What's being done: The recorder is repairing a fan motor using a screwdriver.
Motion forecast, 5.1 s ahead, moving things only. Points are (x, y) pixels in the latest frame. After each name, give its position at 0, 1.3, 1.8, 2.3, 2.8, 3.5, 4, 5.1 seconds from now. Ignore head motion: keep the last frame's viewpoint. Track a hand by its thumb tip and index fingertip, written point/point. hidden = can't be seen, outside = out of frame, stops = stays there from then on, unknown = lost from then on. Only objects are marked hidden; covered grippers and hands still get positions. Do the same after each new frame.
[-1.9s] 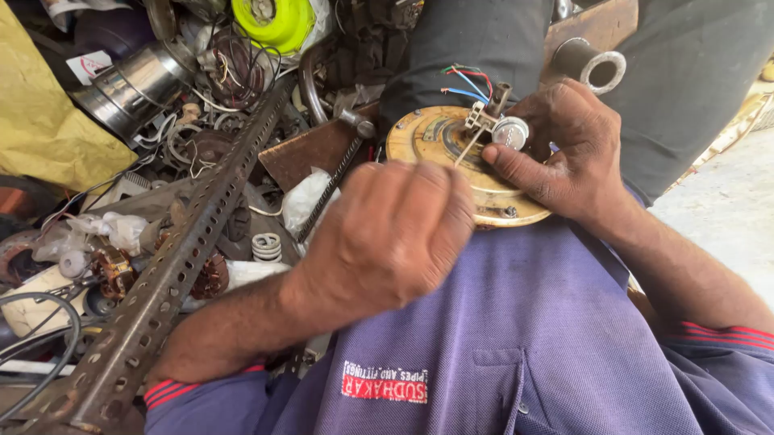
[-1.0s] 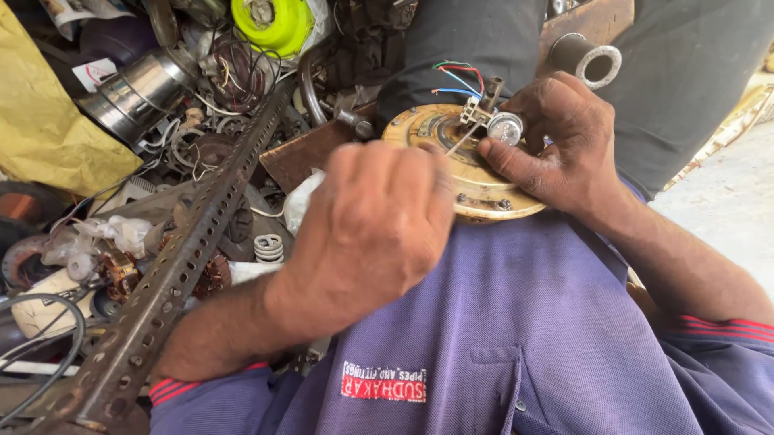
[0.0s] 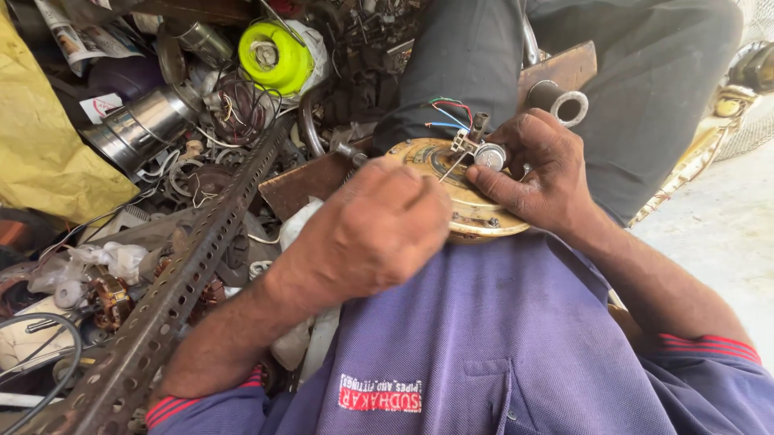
blue-handled screwdriver: (443, 178) (452, 164) (450, 167) (447, 165) (439, 171) (465, 183) (465, 188) (447, 177)
round yellowish fan motor with wires: (457, 187) (460, 187) (462, 188) (466, 194) (456, 193) (468, 204) (472, 203) (466, 188)
left hand: (432, 230)/(437, 204) (435, 213)/(445, 161) (442, 228)/(467, 183) (435, 225)/(454, 171) (440, 218)/(431, 160) (438, 206)/(449, 171) (439, 216)/(457, 186) (421, 206)/(424, 171)
right hand: (474, 171)/(493, 149) (474, 171)/(490, 142) (473, 174)/(492, 142) (476, 174)/(491, 142) (468, 177)/(490, 144) (484, 189)/(503, 149) (492, 186)/(507, 148) (471, 175)/(483, 131)

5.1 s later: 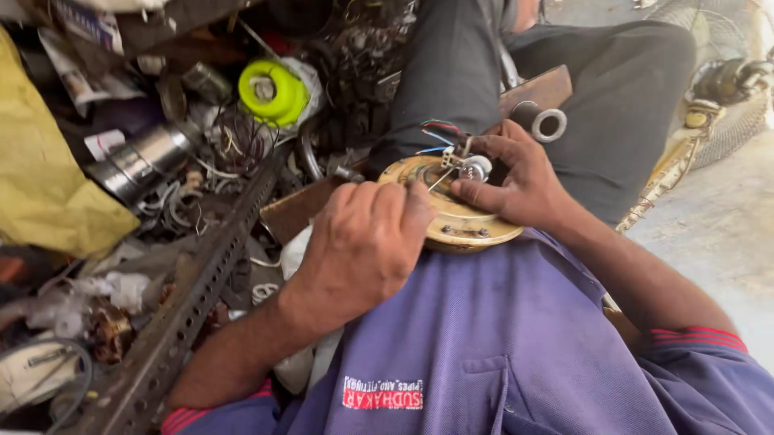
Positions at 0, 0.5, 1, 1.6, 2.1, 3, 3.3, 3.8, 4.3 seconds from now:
blue-handled screwdriver: (433, 187) (417, 192) (399, 194) (401, 172) (426, 180) (425, 176) (403, 188) (410, 154) (418, 120)
left hand: (412, 214)/(413, 183) (399, 222)/(403, 188) (382, 219)/(393, 199) (389, 178)/(402, 166) (397, 199)/(412, 172) (402, 194)/(406, 170) (393, 179)/(402, 172) (401, 179)/(425, 153) (444, 127)/(436, 121)
right hand: (457, 189)/(465, 150) (453, 196)/(460, 164) (451, 200)/(463, 168) (442, 194)/(457, 168) (452, 196)/(468, 176) (454, 190)/(470, 172) (445, 191)/(461, 168) (456, 195)/(457, 164) (482, 163)/(480, 140)

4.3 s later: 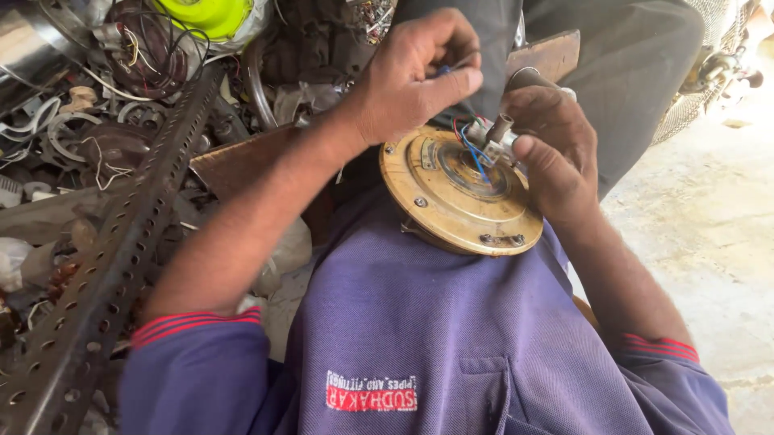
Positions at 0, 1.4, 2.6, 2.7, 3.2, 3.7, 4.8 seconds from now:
blue-handled screwdriver: (447, 69) (501, 116) (528, 141) (530, 143) (477, 113) (466, 91) (489, 127)
round yellowish fan motor with wires: (461, 187) (502, 187) (504, 196) (507, 197) (495, 189) (490, 188) (515, 183)
left hand: (480, 88)/(470, 76) (512, 141)/(519, 110) (510, 145)/(528, 116) (515, 152)/(537, 127) (496, 124)/(499, 89) (490, 122)/(492, 75) (491, 140)/(492, 123)
right hand: (522, 146)/(515, 112) (537, 158)/(551, 143) (526, 163)/(540, 126) (529, 165)/(540, 126) (532, 152)/(540, 125) (511, 157)/(521, 131) (599, 114)/(604, 110)

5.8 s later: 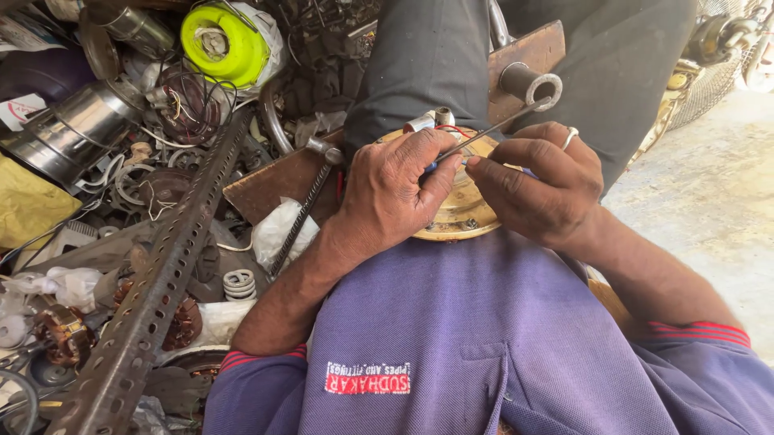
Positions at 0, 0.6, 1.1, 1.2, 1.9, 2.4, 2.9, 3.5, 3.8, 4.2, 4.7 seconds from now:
blue-handled screwdriver: (464, 144) (493, 156) (483, 175) (470, 173) (462, 181) (463, 165) (456, 176) (456, 169) (457, 170) (388, 121) (416, 132)
round yellowish fan motor with wires: (457, 190) (477, 188) (474, 211) (480, 218) (473, 217) (464, 203) (463, 207) (468, 203) (469, 203) (453, 202) (455, 203)
left hand: (458, 159)/(454, 139) (477, 164)/(490, 142) (471, 179)/(483, 165) (461, 182)/(473, 166) (460, 182)/(470, 165) (460, 172)/(463, 159) (463, 177)/(471, 164) (460, 177)/(463, 164) (463, 175)/(464, 161) (404, 137)/(417, 132) (441, 131)/(441, 127)
right hand: (475, 169)/(471, 159) (488, 170)/(490, 162) (479, 170)/(484, 171) (506, 193)/(501, 162) (491, 195)/(492, 160) (480, 172)/(485, 160) (474, 178)/(472, 172) (489, 181)/(483, 166) (482, 192)/(490, 143) (474, 175)/(486, 175) (496, 162)/(499, 163)

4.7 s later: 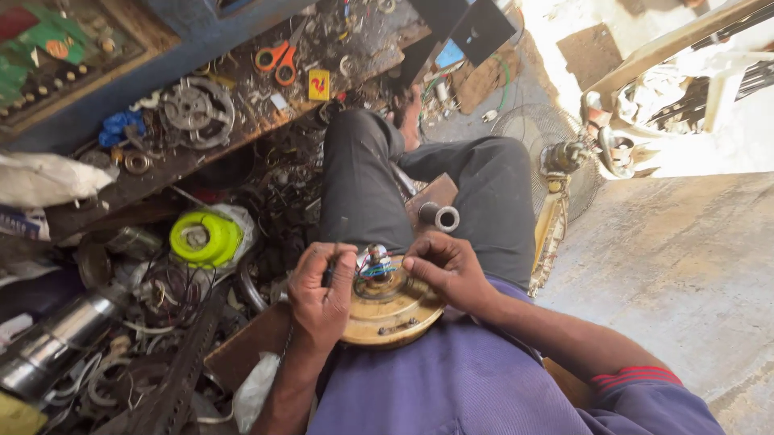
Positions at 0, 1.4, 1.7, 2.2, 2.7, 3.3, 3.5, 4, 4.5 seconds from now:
blue-handled screwdriver: (334, 257) (359, 259) (373, 251) (382, 261) (387, 262) (377, 263) stops
round yellowish fan motor with wires: (387, 302) (389, 292) (393, 291) (391, 293) (390, 294) (394, 287) (390, 289) (403, 297) (402, 303)
left hand: (350, 253)/(350, 250) (371, 253)/(366, 244) (377, 255)/(372, 247) (384, 264)/(379, 257) (383, 269)/(380, 261) (380, 265)/(374, 258) (376, 266)/(369, 261) (380, 271)/(374, 264) (380, 277)/(375, 266)
right hand: (407, 264)/(410, 264) (412, 257)/(412, 259) (411, 257)/(412, 259) (401, 269)/(402, 261) (397, 275)/(395, 264) (408, 253)/(404, 254) (399, 252)/(391, 236) (400, 268)/(400, 251) (401, 275)/(403, 268)

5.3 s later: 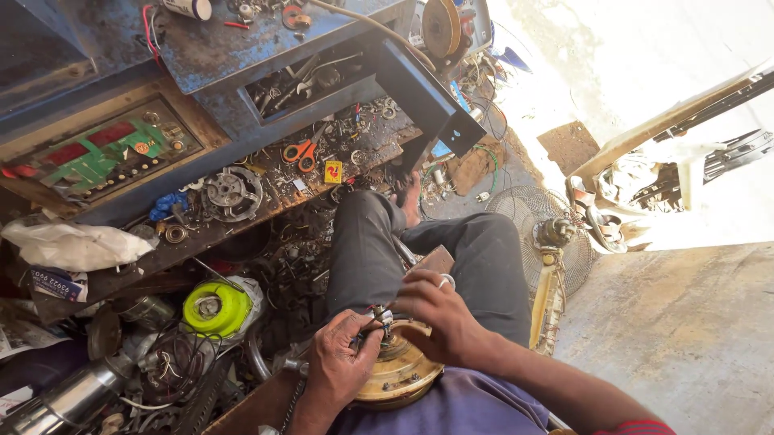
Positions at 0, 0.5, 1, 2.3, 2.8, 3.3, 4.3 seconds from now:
blue-handled screwdriver: (370, 324) (374, 325) (374, 325) (358, 343) (359, 353) (365, 351) (379, 322)
round yellowish fan motor with wires: (397, 360) (394, 361) (395, 362) (392, 346) stops
left hand: (379, 331)/(376, 324) (378, 332)/(377, 323) (379, 332)/(375, 323) (345, 362)/(353, 335) (354, 375)/(351, 358) (358, 374)/(357, 355) (371, 334)/(370, 320)
right hand: (398, 325)/(392, 306) (391, 329)/(396, 322) (390, 333)/(390, 320) (400, 336)/(373, 299) (401, 315)/(375, 298) (395, 320)/(376, 295) (393, 338)/(391, 303)

